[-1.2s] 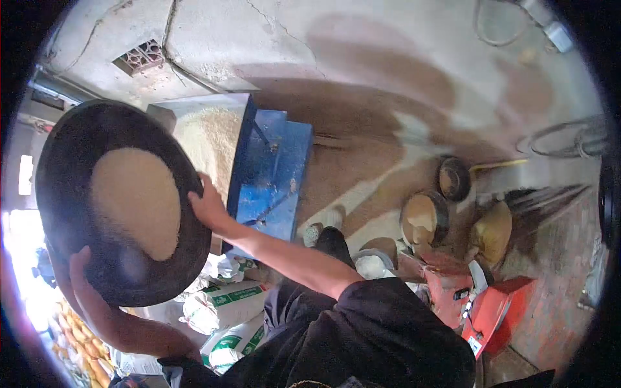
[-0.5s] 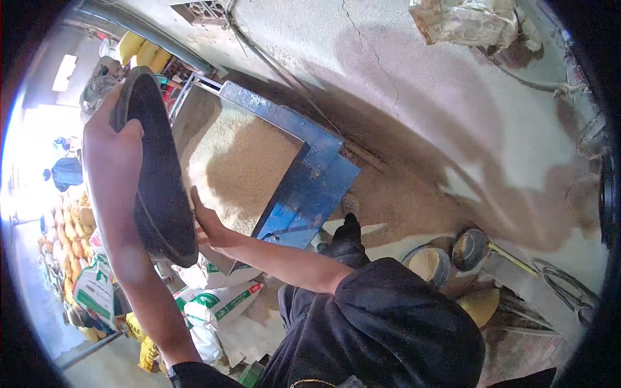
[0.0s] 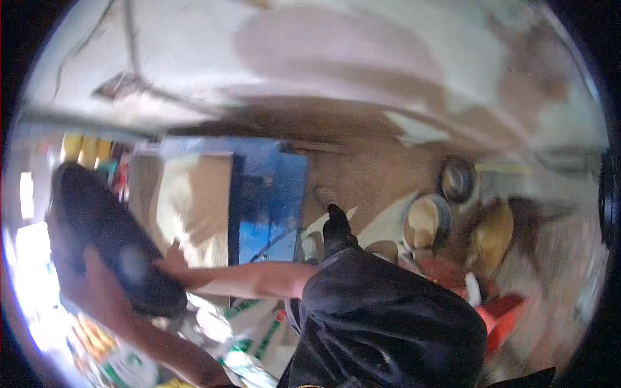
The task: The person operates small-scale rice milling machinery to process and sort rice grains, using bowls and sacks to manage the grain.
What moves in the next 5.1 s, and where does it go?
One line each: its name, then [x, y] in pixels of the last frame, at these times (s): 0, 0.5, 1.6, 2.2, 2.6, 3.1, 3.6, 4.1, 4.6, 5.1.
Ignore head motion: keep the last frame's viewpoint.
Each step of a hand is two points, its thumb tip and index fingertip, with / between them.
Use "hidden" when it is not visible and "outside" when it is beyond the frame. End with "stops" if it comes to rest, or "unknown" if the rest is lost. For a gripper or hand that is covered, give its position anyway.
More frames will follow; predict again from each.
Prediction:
black plastic basin: [115, 242] [164, 329] [366, 285] [372, 275] [365, 271] [372, 273] stops
stainless steel bowl: [373, 279] [373, 279] [369, 264] [343, 243] [323, 217] [348, 259] [307, 317] [124, 289] [131, 261] [138, 289]
left hand: [88, 243]/[59, 211] outside/[144, 385] [362, 255]/[358, 246] [326, 247]/[321, 243] [307, 238]/[306, 234] [315, 281]/[315, 274] [215, 340]/[213, 321] [68, 333]/[63, 306] [100, 269]/[100, 247] [111, 383]/[87, 338]
right hand: [153, 261]/[178, 242] [167, 273]/[156, 250] [349, 306]/[349, 305] [354, 293]/[357, 292] [352, 286]/[351, 291] [352, 293]/[350, 289] [371, 335]/[390, 318] [179, 261]/[183, 244] [153, 268]/[161, 263] [161, 275]/[178, 252]

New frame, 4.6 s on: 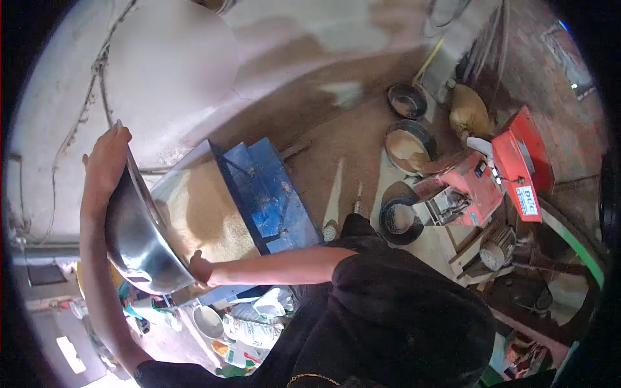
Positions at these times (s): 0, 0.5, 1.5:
stainless steel bowl: [146, 218] [145, 180] [389, 199]
left hand: [122, 135]/[122, 141] [103, 120]/[108, 108] [381, 180]/[377, 174]
right hand: [177, 263]/[187, 267] [180, 247]/[192, 228] [394, 243]/[392, 239]

